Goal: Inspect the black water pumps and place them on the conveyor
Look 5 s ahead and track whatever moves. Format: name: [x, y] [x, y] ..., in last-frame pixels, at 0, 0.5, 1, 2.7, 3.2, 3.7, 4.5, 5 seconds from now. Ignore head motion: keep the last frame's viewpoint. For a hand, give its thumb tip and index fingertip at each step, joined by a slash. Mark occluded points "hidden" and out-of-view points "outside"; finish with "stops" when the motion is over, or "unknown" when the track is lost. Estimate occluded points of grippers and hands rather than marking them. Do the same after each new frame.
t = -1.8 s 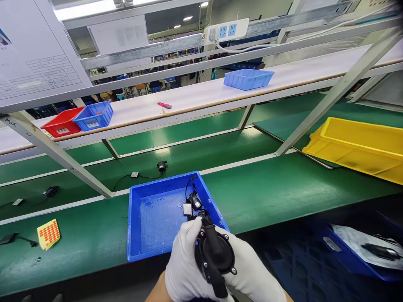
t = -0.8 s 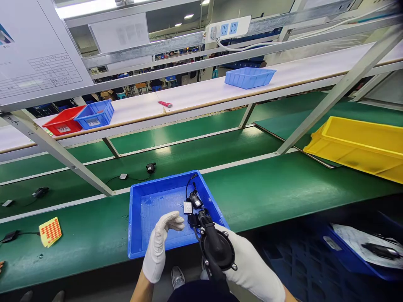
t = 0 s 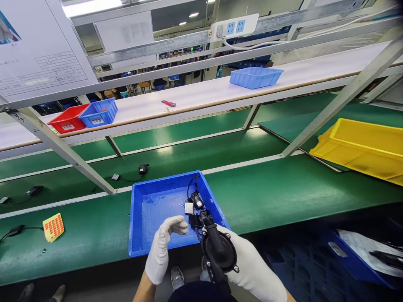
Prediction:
black water pump with cable: [219, 249] [217, 249] [223, 243] [229, 99] [204, 116] [118, 175] stops
left hand: [161, 229]/[180, 219] [161, 228]/[181, 220] [166, 228]/[180, 223] [194, 158]/[191, 160] [181, 162]/[180, 160] [180, 215]/[181, 215] [193, 234]/[191, 232] [187, 214]/[187, 214]
right hand: [207, 257]/[201, 228] [206, 257]/[201, 228] [217, 245]/[205, 248] unknown

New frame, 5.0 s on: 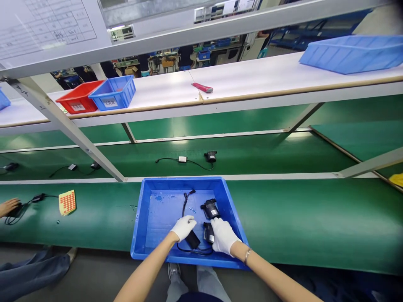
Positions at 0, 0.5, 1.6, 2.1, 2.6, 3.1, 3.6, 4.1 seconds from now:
black water pump with cable: [209, 232] [203, 220] [167, 186] [175, 199] [195, 243] [218, 282] [212, 268] [216, 262]
left hand: [198, 223]/[197, 221] [201, 209]/[206, 215] [151, 176]/[168, 180] [159, 183]/[181, 190] [168, 202]/[225, 226] outside/[197, 239] [142, 295]/[163, 213] [137, 244]/[159, 207]
right hand: [209, 234]/[212, 227] [201, 229]/[203, 210] [223, 215]/[212, 212] unknown

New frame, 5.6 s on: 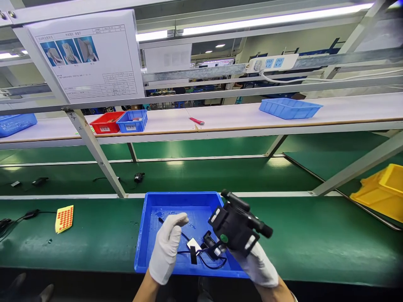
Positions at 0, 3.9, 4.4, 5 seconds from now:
black water pump with cable: hidden [193, 193] [191, 203] [199, 212]
left hand: [178, 225]/[186, 217] [181, 187]/[201, 193] [180, 195]/[205, 198] [182, 202]/[208, 202]

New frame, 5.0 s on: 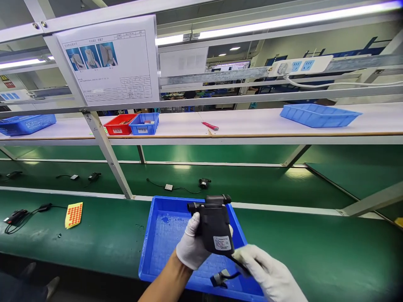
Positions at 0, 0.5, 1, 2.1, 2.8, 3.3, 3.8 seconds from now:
black water pump with cable: [214, 225] [230, 250] [235, 258] [241, 253] [239, 249] [237, 237] [236, 227]
left hand: [195, 212]/[224, 215] outside/[215, 225] outside/[212, 226] [178, 238]/[182, 212] [178, 234]/[184, 213] [175, 233]/[182, 213] [198, 233]/[204, 219]
right hand: [238, 254]/[239, 262] [220, 255]/[220, 221] [223, 263]/[219, 229] [225, 260]/[220, 228] [227, 255]/[221, 224] unknown

